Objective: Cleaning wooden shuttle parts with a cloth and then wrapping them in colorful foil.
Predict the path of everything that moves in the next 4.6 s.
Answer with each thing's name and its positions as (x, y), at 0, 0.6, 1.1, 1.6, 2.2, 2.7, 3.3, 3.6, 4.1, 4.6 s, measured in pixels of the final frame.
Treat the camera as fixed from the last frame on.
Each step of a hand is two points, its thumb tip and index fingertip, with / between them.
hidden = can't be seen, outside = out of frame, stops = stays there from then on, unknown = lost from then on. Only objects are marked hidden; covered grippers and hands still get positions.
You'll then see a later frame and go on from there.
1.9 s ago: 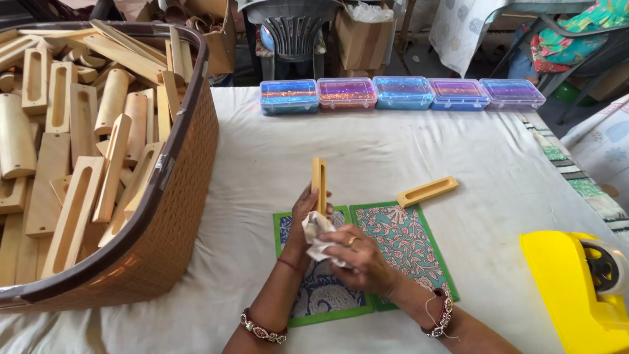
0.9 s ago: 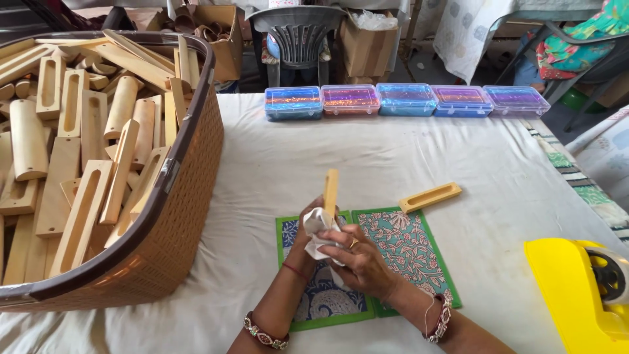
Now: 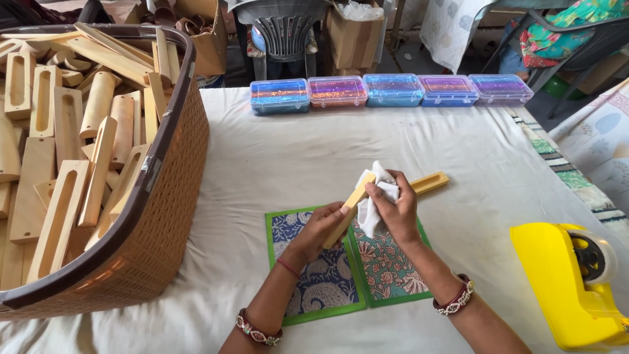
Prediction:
slotted wooden shuttle half: (349, 208) (309, 180) (296, 193) stops
slotted wooden shuttle half: (422, 186) (422, 186) (422, 186) (371, 196) (334, 213) (340, 211) (343, 213) (340, 213) (348, 210) (334, 217)
white cleaning cloth: (376, 199) (332, 228) (498, 170) (408, 196) (350, 218) (345, 234) (365, 197) (356, 199) (332, 215) (354, 196)
left hand: (346, 206)/(356, 216) (309, 185)/(310, 184) (350, 187)/(337, 168) (361, 213)/(351, 206) (335, 235)/(328, 214) (334, 235)/(327, 213) (344, 233)/(331, 217) (340, 225)/(332, 217) (318, 211)/(336, 231) (321, 214)/(333, 227)
right hand: (370, 187)/(376, 176) (331, 247)/(327, 236) (509, 159)/(513, 159) (409, 187)/(406, 176) (348, 223)/(342, 210) (344, 232)/(337, 220) (364, 211)/(357, 196) (358, 216)/(349, 202) (337, 240)/(324, 218) (356, 221)/(344, 200)

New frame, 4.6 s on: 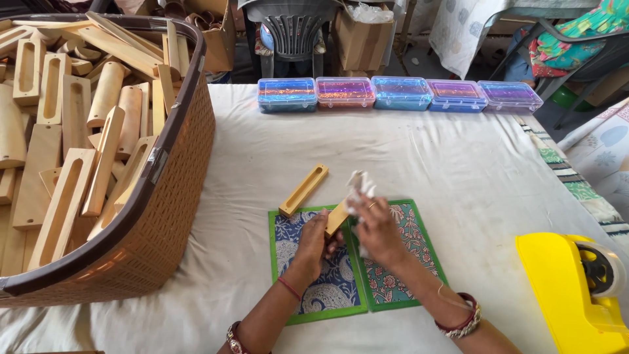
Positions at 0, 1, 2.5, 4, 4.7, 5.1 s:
slotted wooden shuttle half: (340, 214) (344, 214) (348, 235) (335, 226) (344, 245) (326, 213)
white cleaning cloth: (360, 195) (368, 184) (362, 193) (354, 199) (363, 211) (382, 221)
left hand: (326, 211)/(338, 225) (329, 213)/(336, 228) (341, 221)/(363, 233) (334, 211)/(348, 225) (343, 225)/(356, 234) (328, 210)/(341, 211)
right hand: (361, 220)/(350, 198) (367, 210)/(356, 197) (356, 206)/(350, 184) (351, 217)/(342, 194) (363, 213)/(353, 197) (386, 195)/(395, 182)

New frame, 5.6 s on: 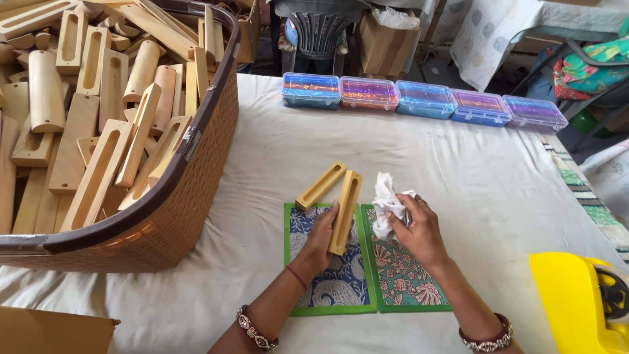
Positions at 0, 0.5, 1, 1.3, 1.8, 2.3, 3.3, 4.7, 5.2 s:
slotted wooden shuttle half: (345, 212) (363, 211) (369, 215) (347, 210) (353, 223) (344, 211) (361, 237) (335, 207) (357, 200)
white cleaning cloth: (387, 206) (372, 234) (385, 222) (359, 245) (373, 194) (356, 213) (397, 209) (342, 243) (356, 231)
left hand: (333, 202)/(348, 218) (358, 215)/(368, 207) (362, 221)/(370, 215) (338, 203)/(354, 214) (347, 209)/(361, 225) (332, 201)/(349, 211) (361, 221)/(372, 236) (326, 194)/(339, 200) (341, 205)/(358, 218)
right hand: (387, 213)/(392, 198) (365, 224)/(370, 221) (384, 211)/(386, 211) (351, 240)/(360, 234) (362, 216)/(372, 194) (347, 235)/(352, 216) (394, 200)/(381, 193) (334, 261)/(336, 242) (341, 255)/(343, 232)

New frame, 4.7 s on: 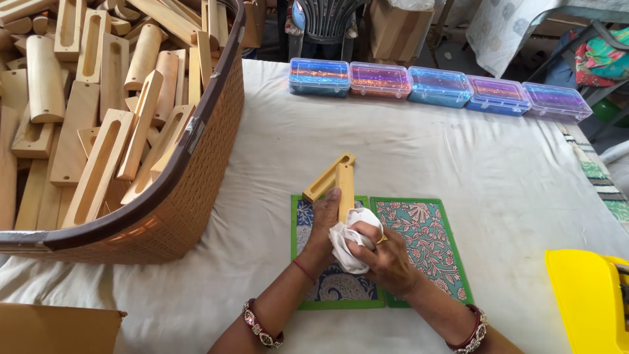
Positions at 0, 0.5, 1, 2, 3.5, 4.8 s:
slotted wooden shuttle half: (345, 202) (367, 195) (375, 190) (367, 238) (352, 206) (357, 210)
white cleaning cloth: (352, 239) (366, 227) (367, 223) (392, 217) (360, 256) (372, 226)
left hand: (337, 188)/(349, 195) (352, 200)/(368, 213) (337, 195)/(372, 207) (371, 213)/(381, 223) (341, 196)/(355, 212) (354, 199)/(371, 211)
right hand: (343, 257)/(345, 238) (350, 251)/(353, 228) (351, 246)/(353, 217) (376, 214)/(388, 189) (356, 261)/(348, 237) (363, 234)/(364, 215)

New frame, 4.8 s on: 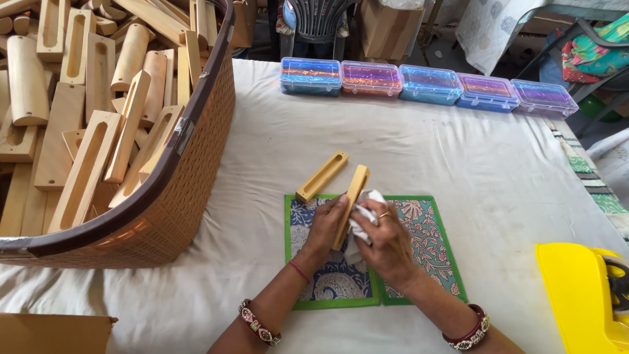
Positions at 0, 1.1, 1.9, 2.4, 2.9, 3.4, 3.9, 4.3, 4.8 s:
slotted wooden shuttle half: (349, 207) (358, 194) (348, 195) (350, 204) (356, 198) (324, 157) (334, 161) stops
white cleaning cloth: (364, 223) (350, 233) (355, 238) (345, 254) (400, 205) stops
left hand: (345, 196)/(362, 208) (338, 194)/(358, 213) (340, 198)/(356, 212) (344, 197)/(361, 196) (349, 195)/(360, 199) (329, 156)/(321, 164) (328, 162)/(321, 162) (329, 175)/(319, 167) (328, 176)/(318, 166)
right hand: (355, 231)/(355, 212) (355, 245)/(348, 229) (348, 238)/(351, 209) (342, 264)/(336, 247) (402, 191)/(405, 184) (406, 185)/(408, 182) (403, 187)/(404, 183) stops

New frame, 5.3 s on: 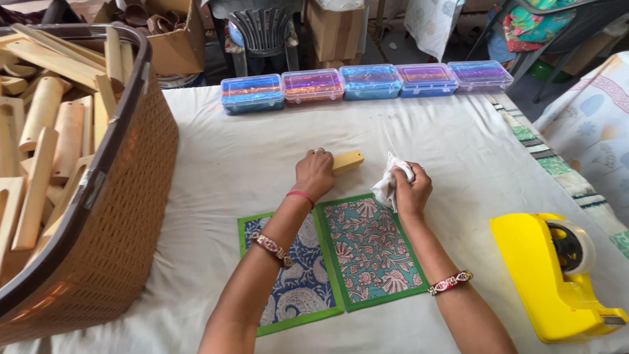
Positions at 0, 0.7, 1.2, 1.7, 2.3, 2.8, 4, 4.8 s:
white cleaning cloth: (392, 181) (388, 182) (386, 186) (390, 181) (337, 229) (444, 233) (450, 226) (450, 226)
left hand: (331, 173)/(328, 164) (314, 195)/(301, 167) (326, 198)/(310, 171) (319, 179)/(310, 167) (289, 225)/(281, 205) (297, 242)/(290, 220) (289, 227)/(284, 210) (293, 234)/(290, 219)
right hand: (394, 168)/(397, 164) (394, 169)/(395, 167) (390, 173)/(392, 170) (393, 170)/(394, 168) (328, 228)/(322, 211) (441, 223)/(444, 207) outside outside

